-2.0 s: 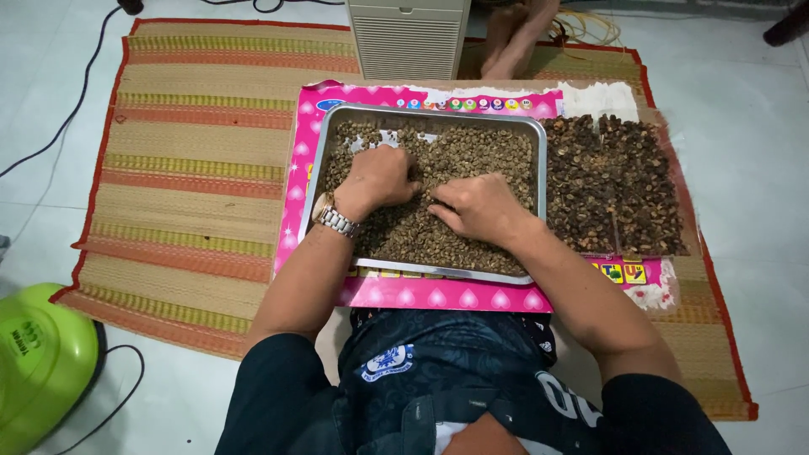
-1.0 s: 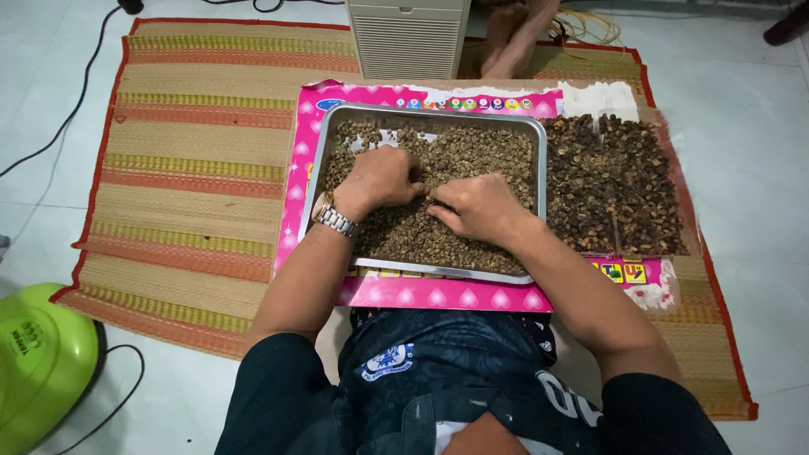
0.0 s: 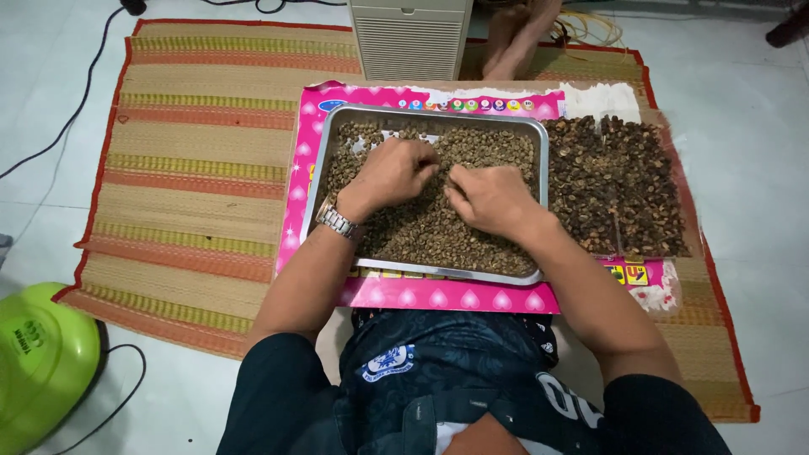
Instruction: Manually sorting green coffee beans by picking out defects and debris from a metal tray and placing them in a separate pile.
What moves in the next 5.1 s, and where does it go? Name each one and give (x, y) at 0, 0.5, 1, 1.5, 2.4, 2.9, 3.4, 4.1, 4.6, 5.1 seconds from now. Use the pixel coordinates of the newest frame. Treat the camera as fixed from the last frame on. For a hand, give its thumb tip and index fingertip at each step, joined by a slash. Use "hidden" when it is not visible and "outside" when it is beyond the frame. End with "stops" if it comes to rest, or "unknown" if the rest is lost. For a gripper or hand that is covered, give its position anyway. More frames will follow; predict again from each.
right hand: (450, 190)/(463, 188) (448, 187)/(458, 185) (451, 183)/(458, 182) (451, 182)/(456, 181) (452, 183)/(449, 181) (451, 181)/(449, 181) (451, 184)/(450, 180) (582, 170)/(576, 162) (589, 180)/(580, 177) (581, 163)/(578, 157)

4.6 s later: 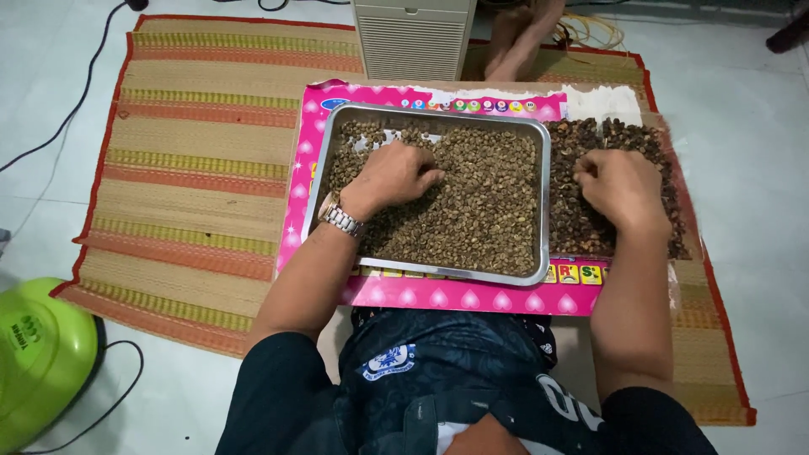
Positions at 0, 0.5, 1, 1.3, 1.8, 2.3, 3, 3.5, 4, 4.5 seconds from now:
right hand: (590, 180)/(581, 177) (582, 163)/(579, 156) (425, 240)/(426, 233) (420, 214)/(432, 215) (423, 210)/(423, 211) (454, 187)/(457, 194) (699, 236)/(722, 238) (648, 291)/(663, 314) (427, 225)/(425, 210) (431, 236)/(433, 225)

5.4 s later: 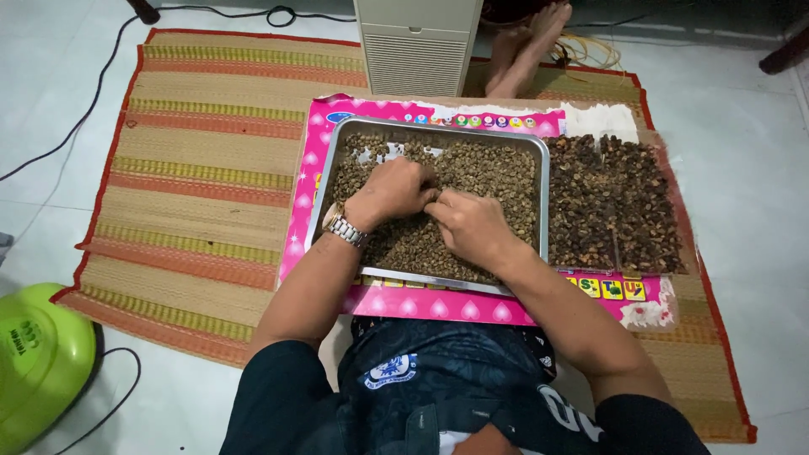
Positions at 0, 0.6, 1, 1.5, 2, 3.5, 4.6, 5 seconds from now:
left hand: (432, 193)/(429, 191) (427, 196)/(423, 195) (427, 197)/(421, 195) (426, 196)/(420, 194) (426, 194)/(427, 188) (402, 182)/(404, 183) (436, 176)/(435, 174) (456, 118)/(469, 142)
right hand: (440, 217)/(436, 215) (447, 211)/(443, 211) (448, 211)/(446, 212) (456, 203)/(453, 208) (604, 182)/(599, 171) (503, 161)/(504, 157) (483, 169)/(484, 170) (494, 149)/(488, 142)

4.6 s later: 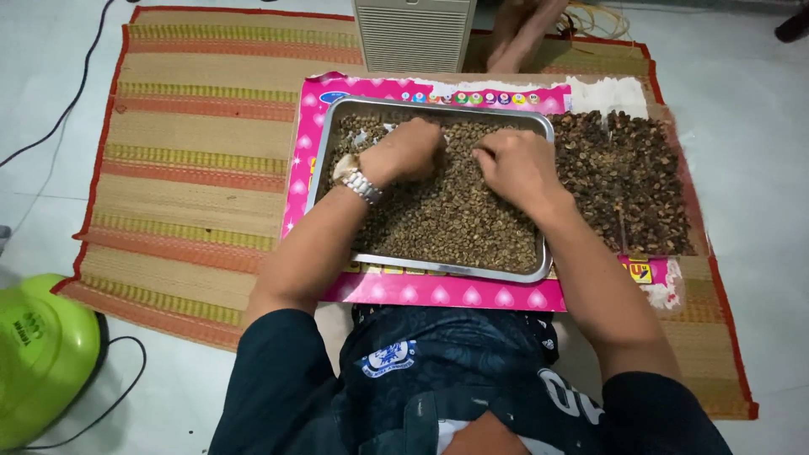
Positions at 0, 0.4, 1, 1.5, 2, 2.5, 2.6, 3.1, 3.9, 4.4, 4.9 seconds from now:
left hand: (433, 160)/(433, 158) (452, 98)/(466, 123) (437, 77)/(477, 117) (444, 87)/(473, 118) (454, 90)/(479, 122) (439, 77)/(477, 116) (434, 74)/(476, 115) (433, 76)/(475, 108) (437, 162)/(446, 159) (450, 188)/(459, 186) (422, 198)/(434, 176)
right hand: (482, 152)/(483, 153) (492, 130)/(486, 122) (471, 139)/(459, 134) (471, 145)/(463, 141) (477, 139)/(471, 133) (482, 130)/(478, 130) (481, 133)/(474, 132) (466, 141)/(459, 138) (485, 170)/(478, 171) (517, 139)/(506, 128) (498, 157)/(480, 140)

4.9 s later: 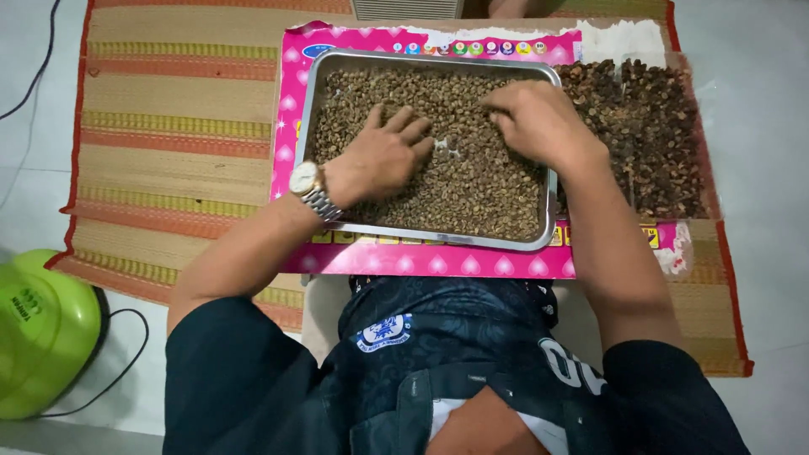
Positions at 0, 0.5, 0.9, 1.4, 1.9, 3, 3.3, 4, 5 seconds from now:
left hand: (417, 165)/(430, 140) (398, 112)/(396, 124) (412, 83)/(425, 82) (418, 94)/(423, 95) (405, 85)/(416, 83) (398, 161)/(422, 161) (417, 156)/(421, 161) (441, 130)/(440, 135) (453, 106)/(453, 102)
right hand: (501, 117)/(481, 99) (420, 187)/(422, 145) (517, 109)/(510, 94) (505, 106)/(496, 101) (520, 99)/(516, 85) (495, 114)/(490, 102) (495, 117)/(489, 105) (481, 171)/(479, 169) (467, 128)/(462, 119)

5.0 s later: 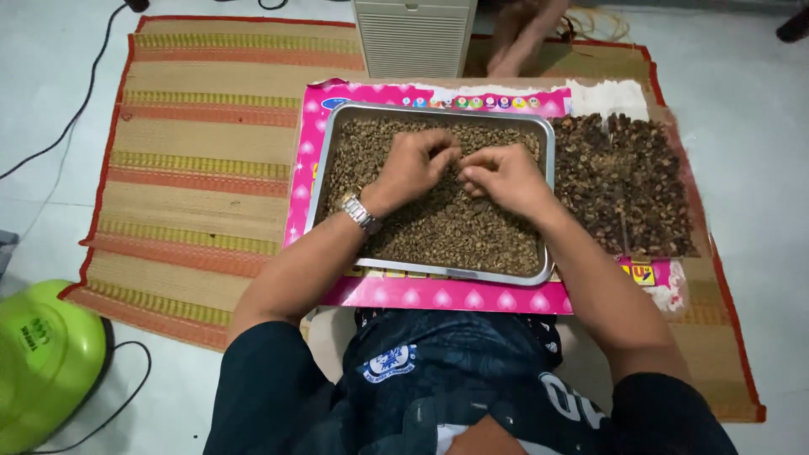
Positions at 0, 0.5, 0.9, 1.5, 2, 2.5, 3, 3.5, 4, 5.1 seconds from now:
defective coffee bean: (459, 161) (466, 153) (469, 181) (614, 154) hidden hidden hidden hidden hidden hidden
left hand: (457, 152)/(456, 149) (455, 151)/(454, 151) (469, 179)/(465, 175) (453, 158)/(452, 156) (458, 249)/(451, 235) (425, 144)/(436, 134) (412, 154)/(415, 152) (442, 204)/(439, 192) (444, 197)/(436, 193) (438, 193)/(431, 193)
right hand: (469, 171)/(464, 163) (475, 160)/(467, 159) (473, 178)/(472, 179) (625, 154)/(622, 149) (483, 226)/(486, 220) (512, 157)/(504, 151) (502, 162)/(492, 156) (464, 180)/(466, 170) (454, 224)/(463, 210) (490, 197)/(501, 195)

